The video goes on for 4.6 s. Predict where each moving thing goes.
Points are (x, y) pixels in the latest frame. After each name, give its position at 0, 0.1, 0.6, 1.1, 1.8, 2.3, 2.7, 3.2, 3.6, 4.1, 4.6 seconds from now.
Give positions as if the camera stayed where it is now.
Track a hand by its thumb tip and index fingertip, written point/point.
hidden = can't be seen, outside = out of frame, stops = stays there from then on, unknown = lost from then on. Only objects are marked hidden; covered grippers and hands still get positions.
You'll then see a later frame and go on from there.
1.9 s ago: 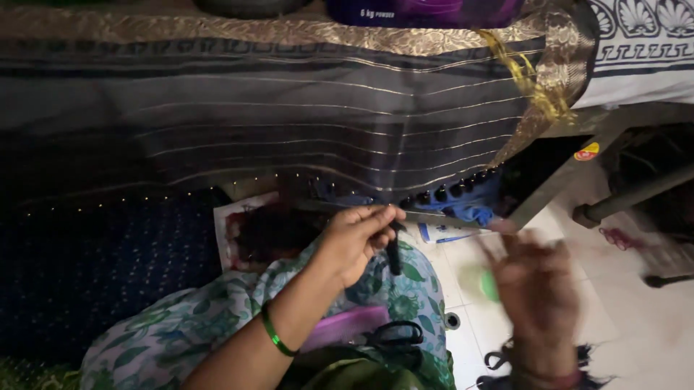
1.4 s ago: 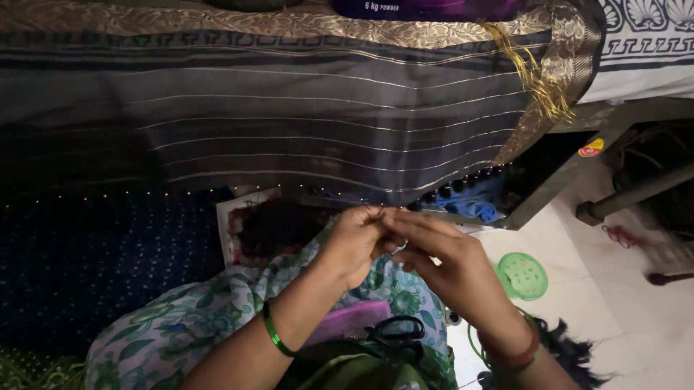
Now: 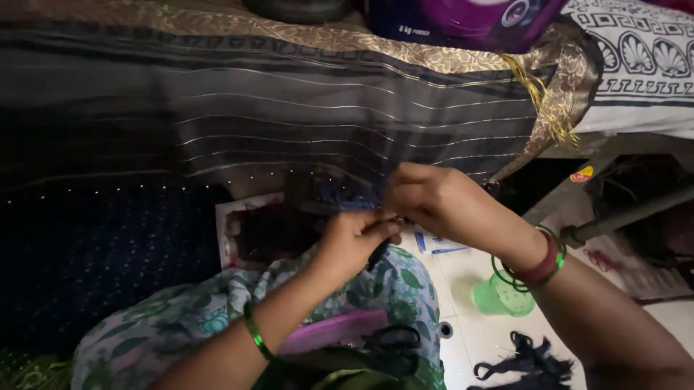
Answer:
black thread bundle: (378, 251) (377, 248) (368, 234) (368, 234) (373, 265) (376, 247) (379, 233) (389, 240) (384, 249) stops
left hand: (396, 231)/(398, 226) (390, 225)/(393, 219) (390, 229)/(389, 224) (391, 234)/(392, 228) (393, 236)/(396, 235) (394, 237)/(395, 230) (398, 233)/(398, 226) (397, 242)/(385, 234) (393, 233)/(385, 230) (384, 226)/(391, 229) (385, 228)/(381, 225)
right hand: (398, 212)/(391, 206) (386, 209)/(382, 205) (400, 208)/(397, 197) (424, 259)/(414, 252) (404, 234)/(405, 220) (405, 225)/(396, 217) (411, 217)/(413, 208) (407, 232)/(401, 229) (405, 231)/(399, 229) (401, 231)/(398, 232) (398, 231)/(397, 231)

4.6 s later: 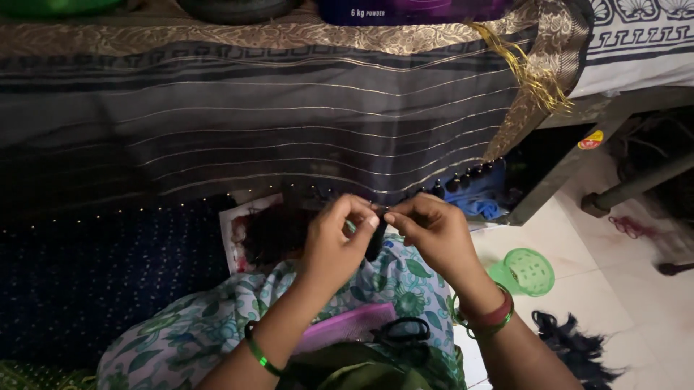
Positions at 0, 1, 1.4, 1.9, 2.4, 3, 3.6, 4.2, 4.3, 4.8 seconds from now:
black thread bundle: (375, 241) (389, 249) (390, 244) (391, 236) (385, 233) (385, 244) (379, 244) stops
gold thread strand: (383, 214) hidden hidden hidden (397, 218) (396, 222) (394, 219) (387, 213) (385, 210) (401, 228)
left hand: (374, 218)/(370, 214) (388, 225)/(389, 223) (386, 227)/(386, 219) (395, 230)/(393, 229) (402, 238)/(399, 229) (380, 232)/(386, 224) (381, 221)/(376, 224) (384, 224)/(384, 223) (382, 224)/(382, 223) (392, 228)/(388, 223)
right hand: (390, 219)/(390, 218) (408, 226)/(403, 205) (407, 228)/(398, 214) (424, 219)/(425, 212) (412, 214)/(418, 209) (410, 229)/(407, 223) (419, 230)/(407, 222) (397, 223)/(395, 203) (396, 226)/(393, 210) (412, 229)/(405, 218)

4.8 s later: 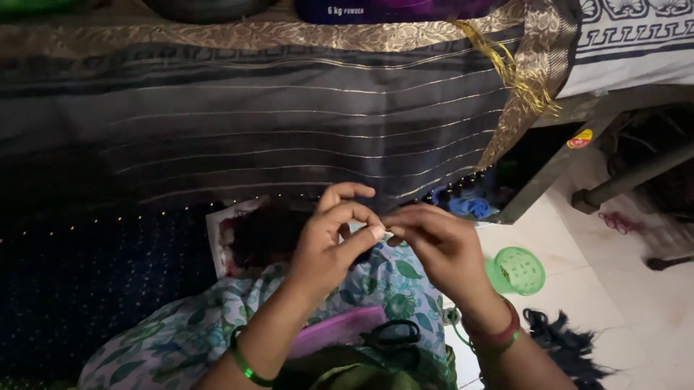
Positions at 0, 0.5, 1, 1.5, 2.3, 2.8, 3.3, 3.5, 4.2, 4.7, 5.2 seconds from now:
black-handled scissors: (384, 337) (384, 337) (384, 337) (384, 337) (384, 337) (419, 347) (432, 286) (426, 280) (477, 249) (432, 212) (423, 210)
black thread bundle: (364, 247) (377, 237) (364, 235) (372, 241) (373, 237) (356, 224) (359, 223) (357, 221) (355, 220) (364, 224) (362, 223)
gold thread strand: (387, 232) (391, 225) (385, 224) (378, 223) hidden hidden (354, 207) (352, 207) hidden hidden hidden
left hand: (378, 232)/(374, 227) (367, 222)/(364, 223) (357, 216)/(351, 222) (362, 220)/(355, 225) (374, 235)/(371, 234) (362, 228)/(357, 226) (345, 213)/(341, 215) (344, 212)/(340, 216) (366, 196)/(372, 193) (360, 207)/(366, 206) (362, 207)/(364, 208)
right hand: (399, 233)/(392, 222) (411, 222)/(416, 224) (421, 218)/(420, 207) (395, 231)/(392, 226) (394, 312)/(377, 299) (454, 370)/(431, 342) (456, 343)/(470, 332) (448, 332)/(456, 324) (479, 295)/(499, 274) (454, 261)/(470, 224) (443, 257)/(459, 222)

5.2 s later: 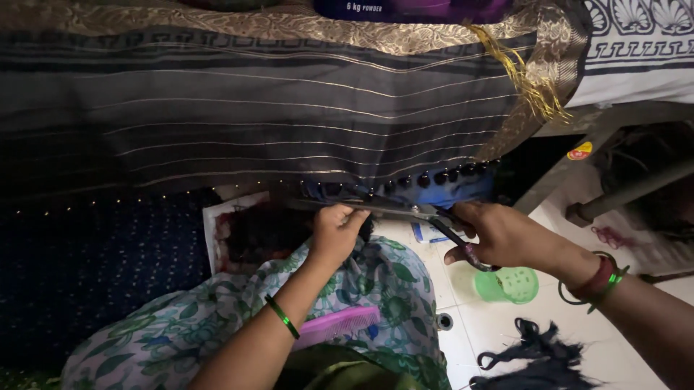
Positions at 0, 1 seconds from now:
black-handled scissors: (427, 214) (368, 330)
black thread bundle: (365, 226) (309, 313)
left hand: (366, 211)/(368, 212) (283, 318)/(297, 322)
right hand: (445, 262)/(461, 228) (362, 274)/(351, 270)

